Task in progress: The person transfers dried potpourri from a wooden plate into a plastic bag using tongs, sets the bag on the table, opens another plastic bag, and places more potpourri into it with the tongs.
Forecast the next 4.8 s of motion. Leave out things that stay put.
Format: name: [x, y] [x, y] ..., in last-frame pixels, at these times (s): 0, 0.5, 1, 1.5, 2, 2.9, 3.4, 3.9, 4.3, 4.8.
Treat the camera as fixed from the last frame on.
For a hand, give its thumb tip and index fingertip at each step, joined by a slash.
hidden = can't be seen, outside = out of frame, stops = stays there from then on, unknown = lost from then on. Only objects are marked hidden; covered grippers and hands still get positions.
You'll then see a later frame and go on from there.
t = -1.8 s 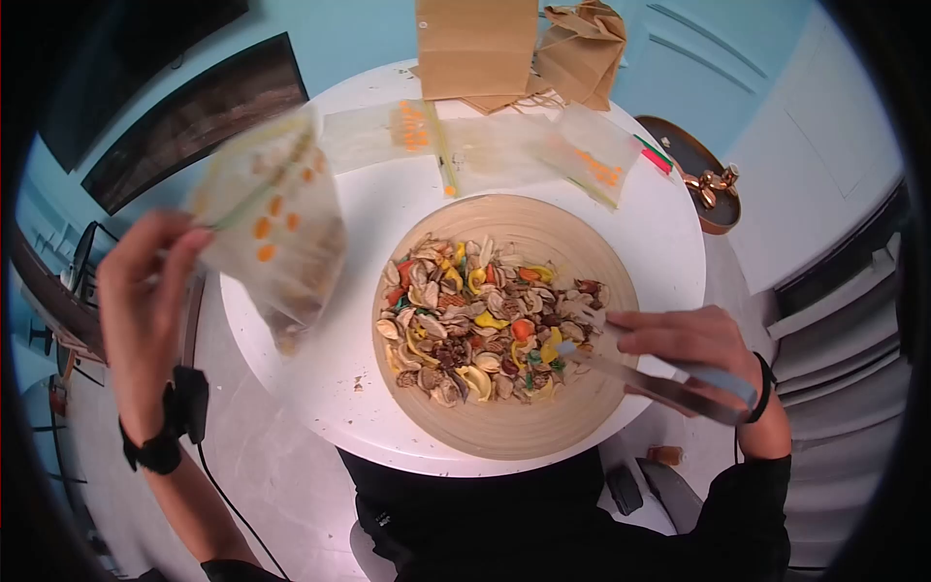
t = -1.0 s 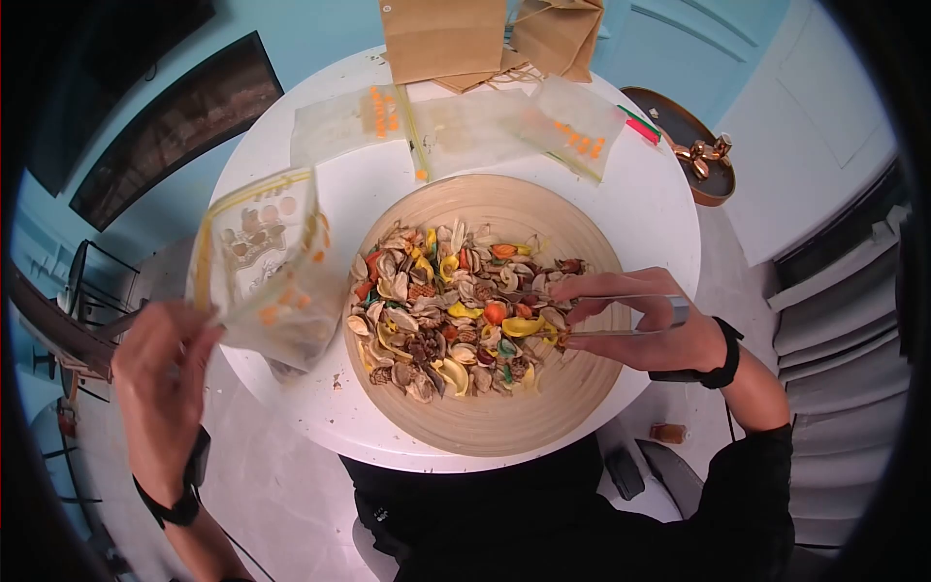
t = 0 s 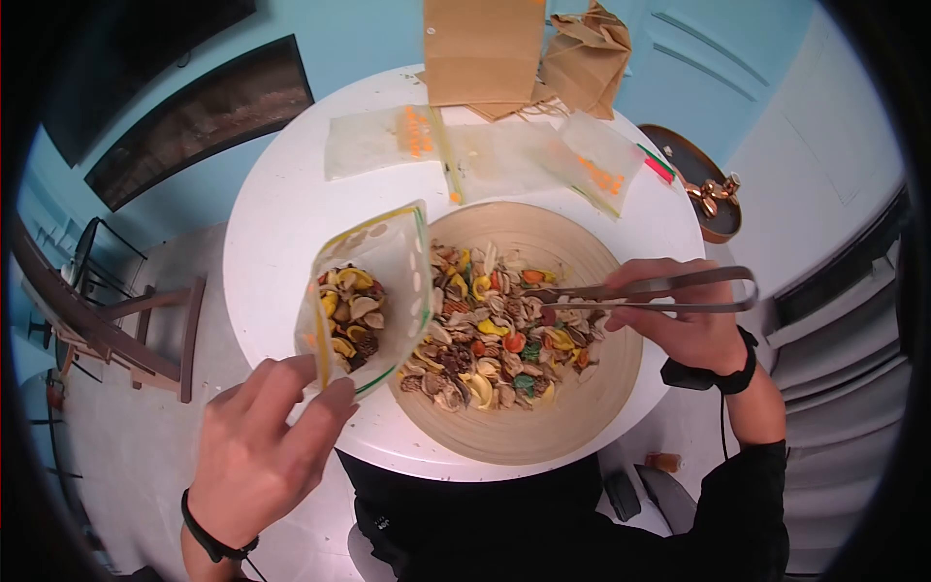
zip bag with orange dots: [365, 303] [352, 295] [284, 260] [273, 233] [328, 282] [318, 291] [291, 239] [307, 197] [320, 192] [327, 141]
metal tongs: [647, 294] [544, 233] [668, 340] [636, 381] [649, 352] [502, 233] [694, 344] [673, 352] stops
left hand: [326, 415]/[342, 389] [309, 407]/[323, 389] [191, 268]/[196, 277] [175, 246]/[180, 240] [262, 354]/[263, 333] [265, 367]/[262, 351] [240, 188]/[229, 199] [247, 175]/[247, 181] [297, 156]/[288, 154] [288, 107]/[286, 115]
right hand: [616, 318]/[608, 286] [474, 281]/[454, 238] [638, 373]/[634, 335] [626, 390]/[601, 353] [616, 366]/[608, 338] [433, 295]/[408, 235] [702, 360]/[697, 322] [694, 366]/[683, 330] stops

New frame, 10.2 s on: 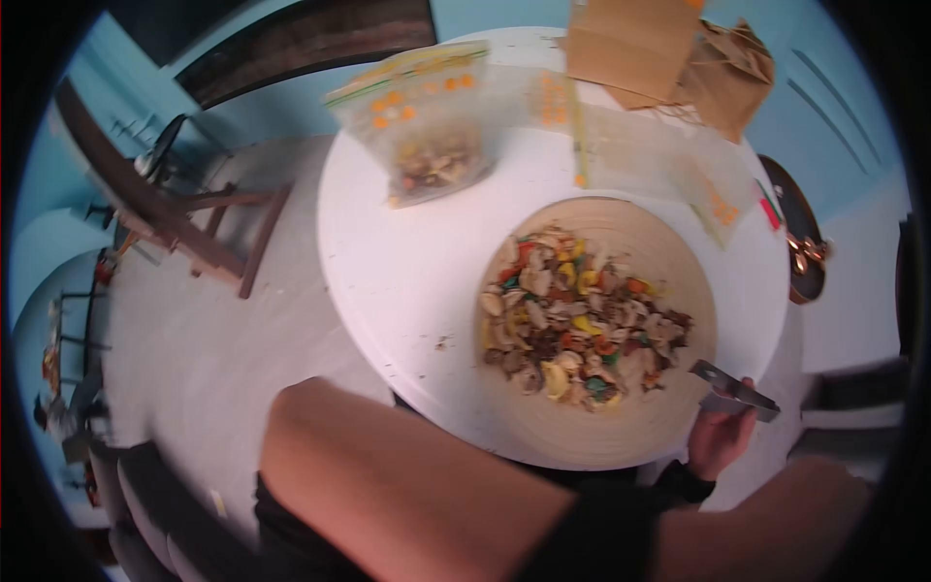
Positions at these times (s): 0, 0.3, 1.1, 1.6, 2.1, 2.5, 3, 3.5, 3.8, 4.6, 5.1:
left hand: [576, 446]/[621, 389] [649, 439]/[698, 379] [672, 439]/[731, 347] [755, 431]/[806, 351] unknown

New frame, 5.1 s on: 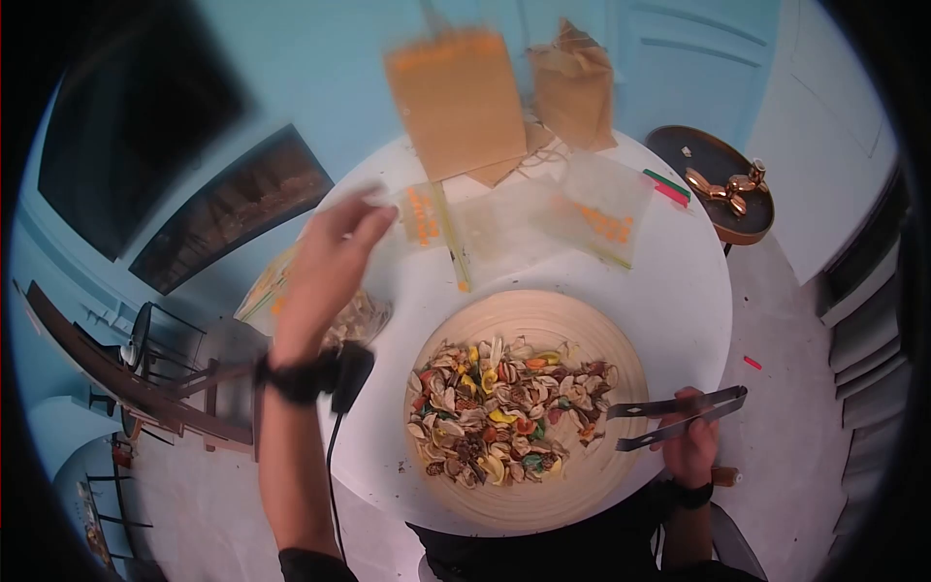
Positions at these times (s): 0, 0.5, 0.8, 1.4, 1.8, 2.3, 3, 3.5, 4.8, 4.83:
metal tongs: [679, 416] [683, 414] [681, 417] [680, 413] [681, 407] [684, 394] [683, 394] [688, 389] [465, 504] [461, 501]
clear zip bag with green and yellow seal: [503, 233] [517, 229] [507, 217] [263, 404] [266, 490] [297, 437] [347, 433] [336, 426] [340, 482] [341, 483]
left hand: [394, 221]/[377, 196] [464, 246]/[445, 260] [451, 211]/[446, 216] [139, 427]/[139, 411] [227, 545]/[216, 530] [303, 503]/[295, 486] [391, 500]/[355, 476] [367, 485]/[340, 467] [300, 521]/[305, 509] [306, 522]/[306, 518]
right hand: [700, 422]/[680, 388] [699, 426]/[685, 393] [698, 426]/[683, 395] [703, 415]/[679, 387] [708, 407]/[685, 377] [719, 396]/[692, 369] [715, 397]/[689, 372] [718, 396]/[699, 370] [421, 507]/[405, 477] [428, 506]/[411, 475]

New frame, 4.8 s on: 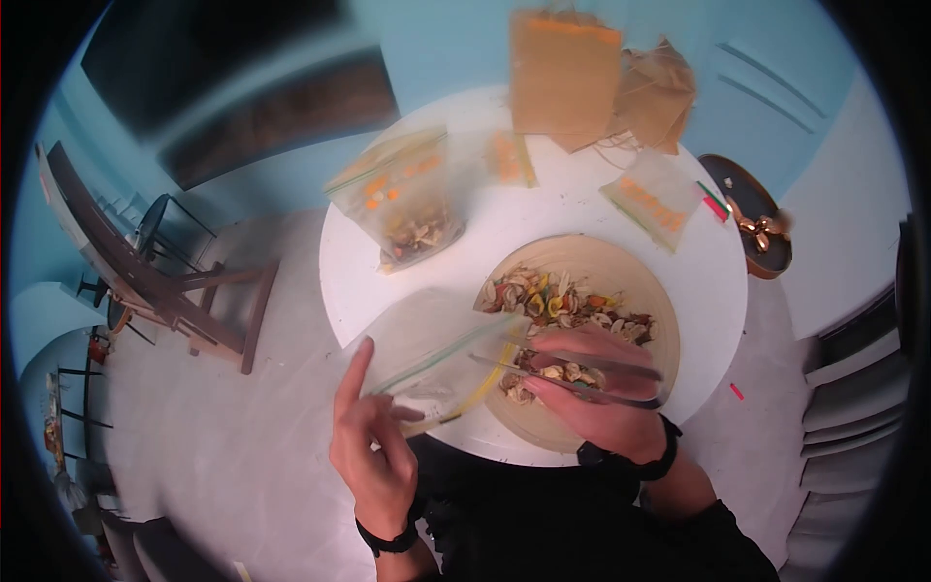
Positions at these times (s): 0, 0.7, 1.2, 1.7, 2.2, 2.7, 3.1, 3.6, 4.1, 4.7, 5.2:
metal tongs: [577, 375] [537, 296] [573, 282] [594, 270] [632, 254] [627, 259] [612, 262] [618, 273] [634, 263] [613, 262] [635, 261]
clear zip bag with green and yellow seal: [433, 361] [360, 330] [378, 315] [393, 321] [405, 303] [421, 293] [423, 301] [422, 300] [416, 291] [416, 302] [421, 299]
yellow dried potpourri piece: hidden hidden hidden hidden hidden hidden hidden [553, 281] [553, 281] [555, 276] [576, 264]
left hand: [369, 408]/[380, 399] [328, 392]/[315, 350] [370, 384]/[340, 336] [382, 394]/[353, 339] [398, 374]/[366, 314] [421, 370]/[391, 305] [428, 378]/[392, 315] [432, 376]/[402, 312] [428, 372]/[393, 305] [423, 381]/[384, 315] [435, 374]/[402, 308]
right hand: [534, 387]/[540, 343] [512, 324]/[502, 295] [545, 308]/[538, 288] [575, 293]/[570, 269] [625, 263]/[621, 248] [625, 256]/[617, 254] [603, 267]/[597, 262] [601, 288]/[597, 275] [621, 274]/[619, 253] [597, 285]/[580, 262] [617, 281]/[606, 260]

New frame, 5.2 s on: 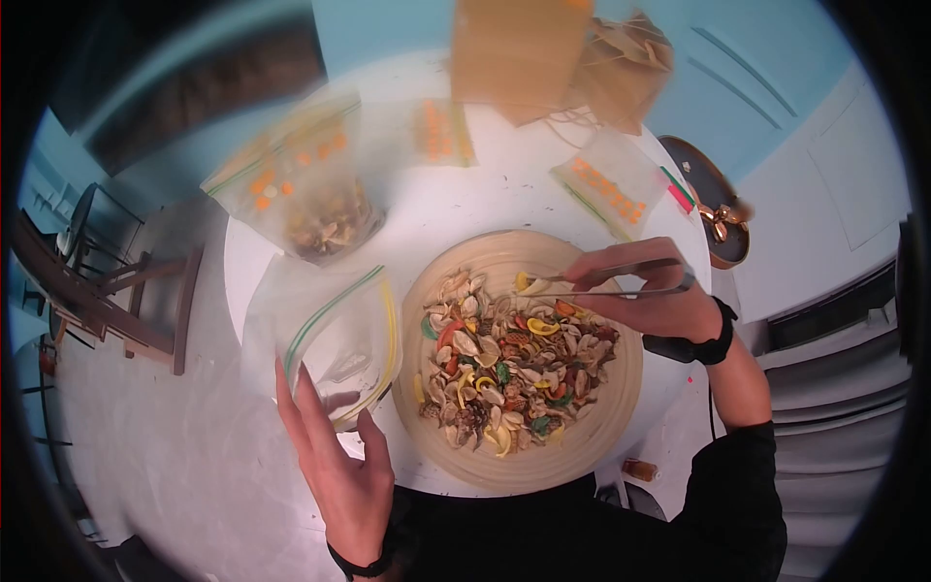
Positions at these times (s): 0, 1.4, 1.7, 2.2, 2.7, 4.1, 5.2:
metal tongs: [608, 282] [728, 486] [706, 494] [662, 378] [620, 317] [627, 349] [602, 467]
clear zip bag with green and yellow seal: [323, 338] [327, 333] [324, 336] [311, 343] [345, 342] [333, 352] [346, 359]
yellow dried potpourri piece: [529, 284] [291, 333] [290, 337] [288, 336] hidden hidden hidden
left hand: [353, 424]/[298, 356] [325, 411]/[273, 348] [322, 416]/[270, 352] [304, 424]/[251, 366] [349, 427]/[303, 367] [345, 435]/[290, 374] [353, 441]/[310, 391]

